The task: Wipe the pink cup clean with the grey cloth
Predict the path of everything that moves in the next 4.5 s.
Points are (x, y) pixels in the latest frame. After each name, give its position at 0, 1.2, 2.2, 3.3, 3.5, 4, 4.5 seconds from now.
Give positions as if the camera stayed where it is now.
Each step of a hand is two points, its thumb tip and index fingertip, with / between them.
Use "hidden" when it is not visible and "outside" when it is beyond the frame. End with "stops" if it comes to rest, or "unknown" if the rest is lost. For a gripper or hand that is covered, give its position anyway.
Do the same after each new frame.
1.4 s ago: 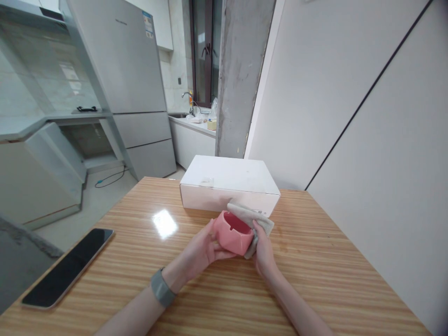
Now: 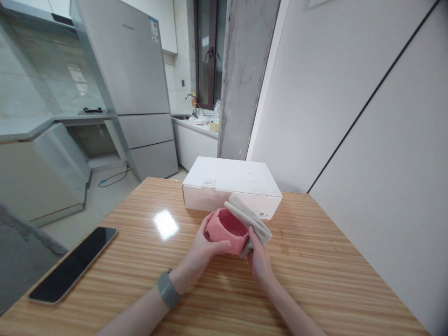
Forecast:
pink faceted cup: (227, 231) (231, 235) (236, 240) (237, 235) (235, 239) (227, 231) (236, 232)
left hand: (231, 244)/(220, 211) (227, 240)/(225, 215) (223, 230)/(236, 229) (221, 225)/(231, 218) (222, 231)/(232, 222) (225, 232)/(216, 212) (221, 227)/(224, 211)
right hand: (248, 227)/(246, 224) (253, 219)/(247, 216) (258, 219)/(250, 213) (256, 220)/(250, 214) (257, 220)/(250, 214) (249, 226)/(246, 218) (260, 219)/(251, 215)

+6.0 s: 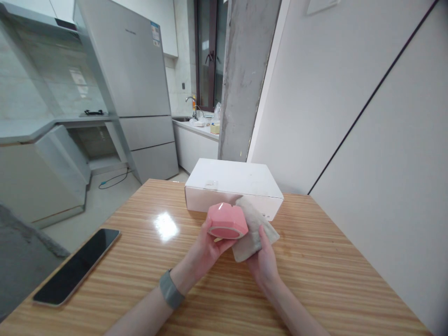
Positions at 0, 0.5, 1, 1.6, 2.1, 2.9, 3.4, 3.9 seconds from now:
pink faceted cup: (227, 221) (228, 226) (228, 224) (231, 228) (228, 230) (233, 231) (229, 226) (240, 229)
grey cloth: (253, 231) (251, 231) (252, 230) (254, 229) (252, 235) (256, 232) (254, 228) (258, 239)
left hand: (212, 215)/(226, 215) (230, 230)/(218, 219) (215, 222)/(215, 212) (227, 231)/(221, 213) (228, 235)/(220, 210) (219, 226)/(226, 218) (213, 218)/(226, 216) (220, 223)/(236, 218)

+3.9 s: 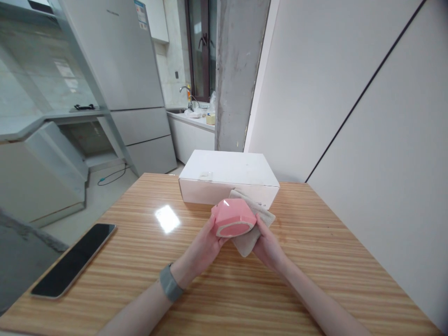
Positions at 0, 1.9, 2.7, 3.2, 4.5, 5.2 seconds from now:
pink faceted cup: (234, 217) (228, 224) (231, 222) (231, 228) (228, 229) (231, 224)
left hand: (214, 212)/(230, 208) (216, 213)/(224, 210) (217, 215)/(232, 214) (227, 229)/(217, 206) (224, 224)/(217, 208) (216, 218)/(223, 210)
right hand: (257, 211)/(241, 209) (251, 225)/(246, 215) (258, 216)/(243, 212) (257, 219)/(243, 213) (252, 225)/(244, 216) (257, 218)/(240, 213)

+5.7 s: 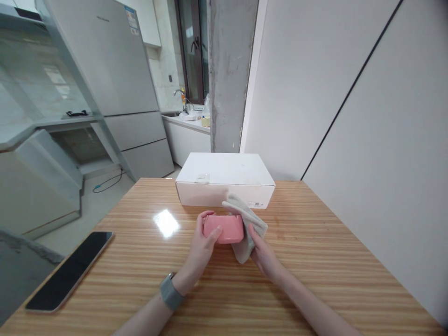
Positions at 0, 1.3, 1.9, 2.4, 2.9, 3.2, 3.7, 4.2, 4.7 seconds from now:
pink faceted cup: (223, 229) (229, 230) (231, 232) (228, 230) (233, 227) (235, 234) (230, 240) stops
grey cloth: (247, 229) (250, 221) (250, 222) (249, 223) (258, 217) (256, 216) (251, 224) stops
left hand: (219, 223)/(214, 213) (216, 220)/(217, 214) (222, 223)/(219, 210) (224, 223)/(220, 213) (219, 218)/(231, 221) (227, 233)/(235, 222) (220, 224)/(238, 228) (233, 247)/(232, 218) (225, 230)/(233, 223)
right hand: (250, 221)/(238, 215) (253, 218)/(243, 211) (252, 218)/(238, 215) (253, 219)/(244, 214) (262, 211)/(253, 209) (261, 213)/(248, 209) (251, 227)/(244, 218) (254, 216)/(240, 217) (251, 223)/(240, 218)

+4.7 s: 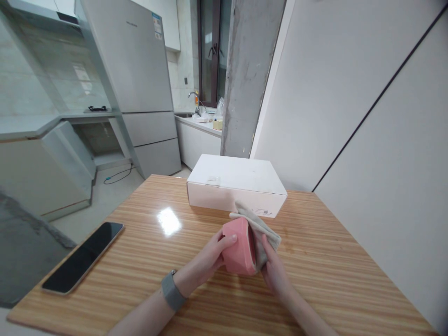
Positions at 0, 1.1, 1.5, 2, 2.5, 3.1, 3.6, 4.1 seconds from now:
pink faceted cup: (239, 246) (240, 249) (242, 253) (248, 251) (241, 252) (241, 244) stops
left hand: (235, 236)/(242, 230) (238, 242)/(243, 234) (234, 238)/(245, 235) (252, 273)/(239, 226) (228, 229)/(246, 236) (242, 252)/(245, 229) (234, 236)/(241, 228) (241, 247)/(249, 240)
right hand: (261, 232)/(249, 225) (264, 232)/(250, 228) (265, 230)/(252, 226) (268, 225)/(252, 226) (271, 235)/(259, 231) (266, 224)/(253, 224) (266, 229)/(251, 226) (268, 227)/(256, 225)

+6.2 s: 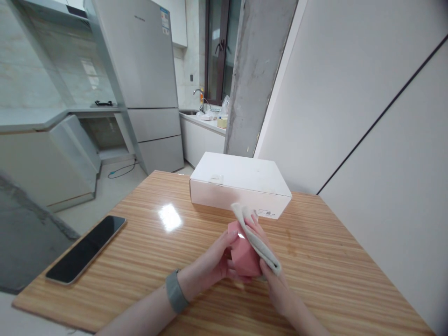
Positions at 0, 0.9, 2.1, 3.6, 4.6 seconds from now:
pink faceted cup: (244, 250) (235, 236) hidden (229, 225) (232, 232)
grey cloth: (257, 241) hidden (261, 240) (252, 251) (311, 319)
left hand: (237, 234)/(248, 235) (228, 223)/(246, 228) unknown

